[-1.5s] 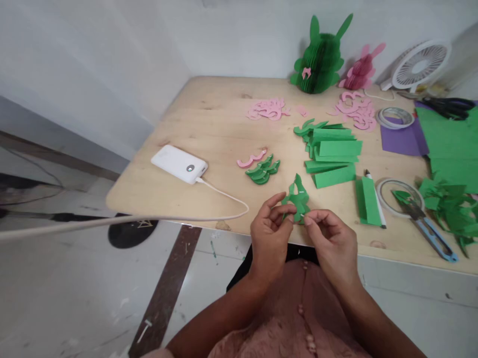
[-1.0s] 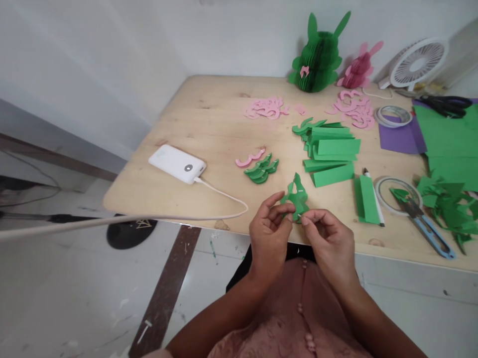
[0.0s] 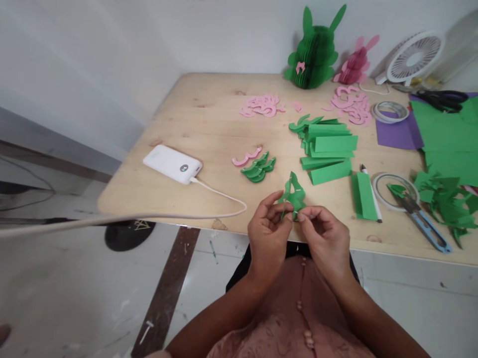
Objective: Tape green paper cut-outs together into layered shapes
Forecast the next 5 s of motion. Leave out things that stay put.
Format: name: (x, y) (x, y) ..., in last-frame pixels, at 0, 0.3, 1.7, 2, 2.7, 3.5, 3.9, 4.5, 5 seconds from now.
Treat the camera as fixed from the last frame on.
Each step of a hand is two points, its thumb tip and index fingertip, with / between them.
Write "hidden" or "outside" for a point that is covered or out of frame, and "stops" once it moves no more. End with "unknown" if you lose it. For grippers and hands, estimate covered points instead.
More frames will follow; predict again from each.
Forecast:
green wavy paper cut-out with tape tabs: (293, 198) (293, 198) (290, 198) (289, 198) (289, 198) (288, 199) (287, 198) (283, 195) (284, 195)
left hand: (294, 215)/(282, 194) (295, 215)/(281, 194) (293, 213)/(278, 191) (292, 211)/(276, 192) (289, 211)/(273, 190) (286, 210)/(271, 190) stops
right hand: (300, 215)/(299, 217) (299, 215)/(298, 218) (301, 215)/(294, 216) (299, 219)/(292, 214) (297, 222)/(291, 212) (293, 226)/(286, 209) (294, 227)/(288, 208) (294, 227)/(289, 209) (297, 230)/(290, 211)

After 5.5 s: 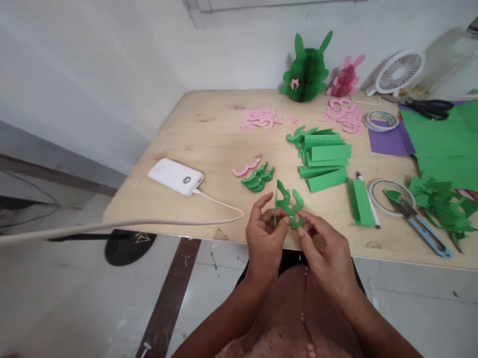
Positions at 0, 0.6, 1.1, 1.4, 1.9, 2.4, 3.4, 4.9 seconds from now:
green wavy paper cut-out with tape tabs: (283, 203) (299, 201) (301, 202) (302, 205) (301, 205) (303, 212) (275, 189) (271, 176)
left hand: (290, 218)/(272, 195) (298, 217)/(286, 197) (304, 218)/(291, 201) (304, 218)/(293, 200) (308, 210)/(300, 217) (313, 223)/(306, 233) (261, 199)/(262, 194) (268, 181)/(264, 163)
right hand: (302, 230)/(295, 216) (304, 216)/(304, 223) (309, 215)/(306, 224) (306, 215)/(305, 221) (311, 209)/(306, 218) (313, 201)/(312, 212) (320, 226)/(314, 220) (317, 229)/(308, 224)

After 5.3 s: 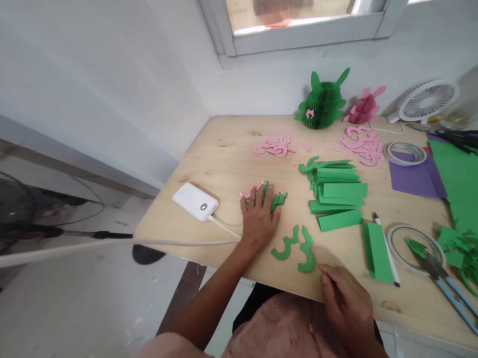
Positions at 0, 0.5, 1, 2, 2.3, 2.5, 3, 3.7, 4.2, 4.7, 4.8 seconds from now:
left hand: (277, 209)/(272, 188) (267, 241)/(273, 231) (277, 252)/(282, 246) (283, 262)/(290, 257) (286, 257)/(293, 254) (287, 258)/(293, 253) (284, 258)/(292, 255) (282, 261)/(290, 252) (283, 259)/(289, 251) (286, 258)/(290, 247) (287, 258)/(291, 247)

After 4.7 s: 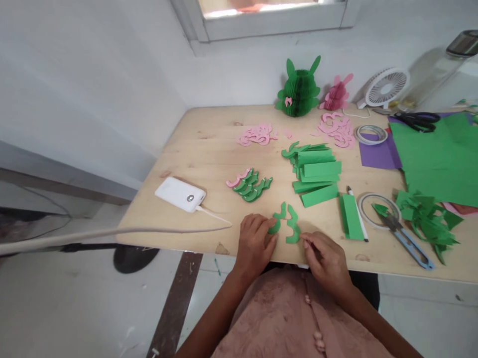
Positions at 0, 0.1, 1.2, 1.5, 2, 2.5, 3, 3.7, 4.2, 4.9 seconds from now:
right hand: (307, 245)/(299, 240) (307, 245)/(299, 240) (347, 243)/(337, 236) (391, 230)/(385, 224) (366, 226)/(364, 223) (353, 228)/(352, 224) (346, 229)/(344, 223) (413, 229)/(409, 223) (427, 216)/(425, 211) (422, 211)/(414, 205)

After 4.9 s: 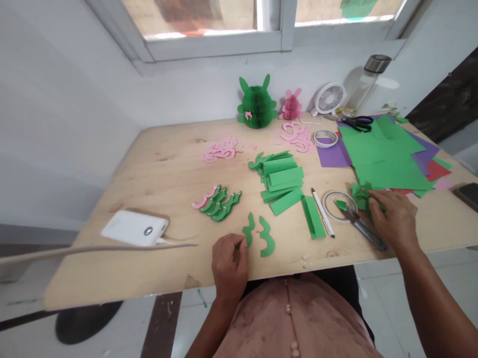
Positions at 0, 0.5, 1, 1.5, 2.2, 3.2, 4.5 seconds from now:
left hand: (243, 243)/(246, 244) (243, 243)/(246, 244) (243, 243)/(245, 245) (243, 244)/(247, 243) (248, 246)/(250, 240) (250, 243)/(252, 236) (248, 244)/(252, 240)
right hand: (371, 200)/(366, 195) (389, 200)/(386, 194) (324, 219)/(319, 212) (297, 244)/(289, 236) (269, 253)/(265, 239) (302, 238)/(298, 225) (344, 220)/(342, 213)

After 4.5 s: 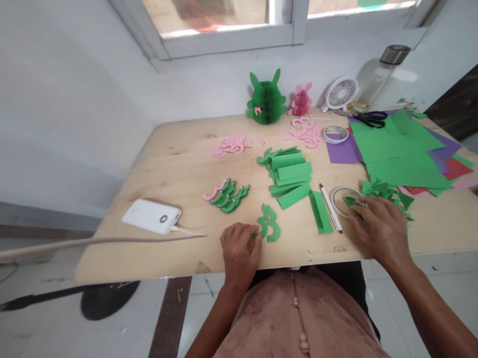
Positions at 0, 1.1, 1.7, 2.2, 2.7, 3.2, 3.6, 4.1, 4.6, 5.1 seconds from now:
thin white tape roll: (348, 202) (356, 193) (363, 195) (358, 200) (334, 226) (309, 257) (296, 239) (298, 240) (300, 238) (301, 261)
left hand: (256, 235)/(259, 232) (260, 233)/(262, 230) (261, 233)/(261, 229) (280, 237)/(282, 233) (305, 237)/(309, 218) (316, 275)/(312, 284) (293, 256)/(297, 264) (298, 259)/(302, 264) (298, 255)/(301, 256) (309, 259)/(313, 266)
right hand: (352, 217)/(350, 209) (361, 208)/(359, 207) (373, 199)/(370, 200) (368, 212)/(367, 207) (349, 237)/(343, 239) (325, 272)/(314, 261) (321, 235)/(314, 227) (324, 226)/(323, 229) (332, 254)/(328, 256) (328, 254)/(321, 251)

